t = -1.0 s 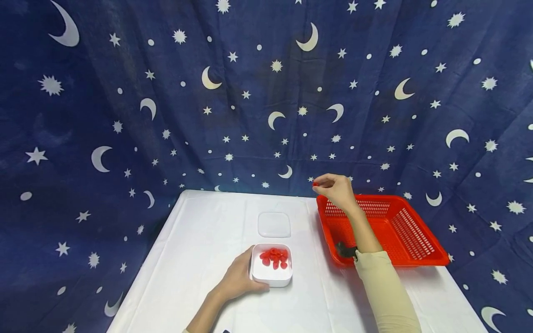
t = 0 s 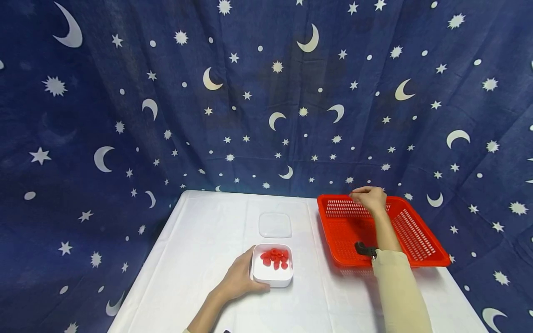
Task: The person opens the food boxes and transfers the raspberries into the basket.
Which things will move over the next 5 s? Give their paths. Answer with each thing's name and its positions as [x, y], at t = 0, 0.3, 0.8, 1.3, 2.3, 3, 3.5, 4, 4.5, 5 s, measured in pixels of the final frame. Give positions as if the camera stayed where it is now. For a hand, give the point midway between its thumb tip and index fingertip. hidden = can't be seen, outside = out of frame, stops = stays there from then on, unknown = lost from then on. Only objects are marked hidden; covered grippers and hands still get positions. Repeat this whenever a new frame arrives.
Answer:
right hand: [355, 194] [364, 205] [371, 214] [370, 218] [352, 185] [310, 201] [282, 242] [277, 266] stops

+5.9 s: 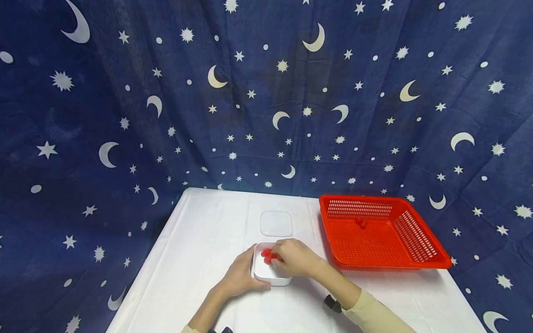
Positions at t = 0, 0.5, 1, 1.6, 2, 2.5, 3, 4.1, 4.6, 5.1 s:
red raspberry: [275, 256] [280, 233] [303, 202] [337, 187] hidden hidden hidden hidden hidden hidden
right hand: [276, 262] [282, 237] [305, 207] [340, 190] [357, 201] [370, 212] [373, 220] [374, 212] [364, 187] [320, 194]

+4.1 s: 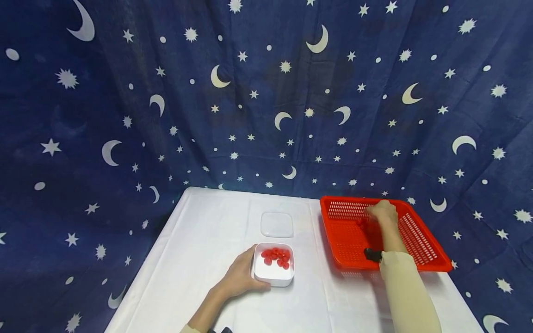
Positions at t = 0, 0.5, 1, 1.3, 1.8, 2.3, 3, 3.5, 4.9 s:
red raspberry: [268, 261] [268, 261] [268, 261] [268, 261] [268, 261] [268, 261] hidden hidden [272, 232]
right hand: [375, 214] [366, 188] [322, 195] [295, 214] [273, 243] [269, 260] [267, 261] [267, 261] [272, 235]

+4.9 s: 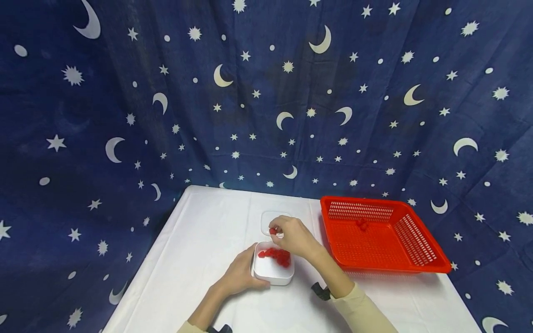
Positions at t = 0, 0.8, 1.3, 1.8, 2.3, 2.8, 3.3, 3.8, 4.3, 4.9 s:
red raspberry: [273, 231] [299, 201] [328, 184] [349, 190] hidden hidden hidden hidden hidden hidden
right hand: [272, 234] [298, 203] [327, 185] [349, 192] [369, 211] [368, 219] [367, 221] [370, 220] [375, 212] [355, 191]

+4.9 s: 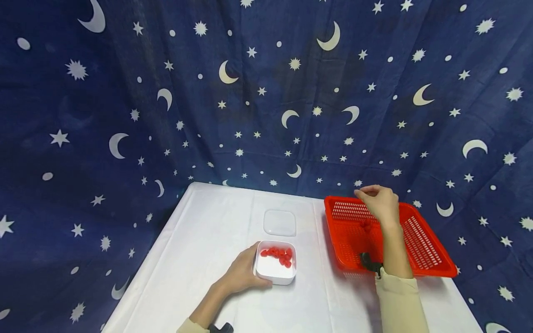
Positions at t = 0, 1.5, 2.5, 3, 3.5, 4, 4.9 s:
red raspberry: hidden hidden hidden hidden [272, 248] [274, 233] [297, 198]
right hand: [361, 192] [276, 252] [273, 254] [272, 255] [272, 252] [273, 236] [296, 200]

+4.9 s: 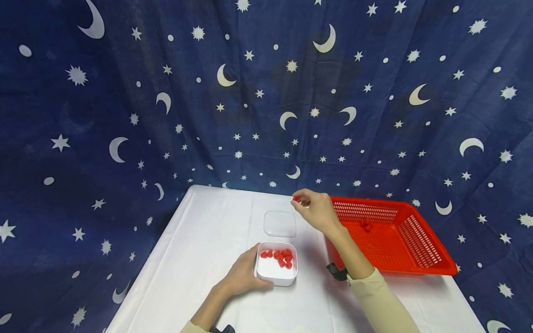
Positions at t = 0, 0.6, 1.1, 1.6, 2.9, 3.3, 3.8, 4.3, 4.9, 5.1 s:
red raspberry: [297, 199] [326, 183] [354, 185] hidden hidden hidden hidden hidden hidden hidden
right hand: [295, 200] [326, 183] [353, 185] [372, 207] [382, 219] [378, 207] [346, 186] [292, 215] [276, 252] [277, 256]

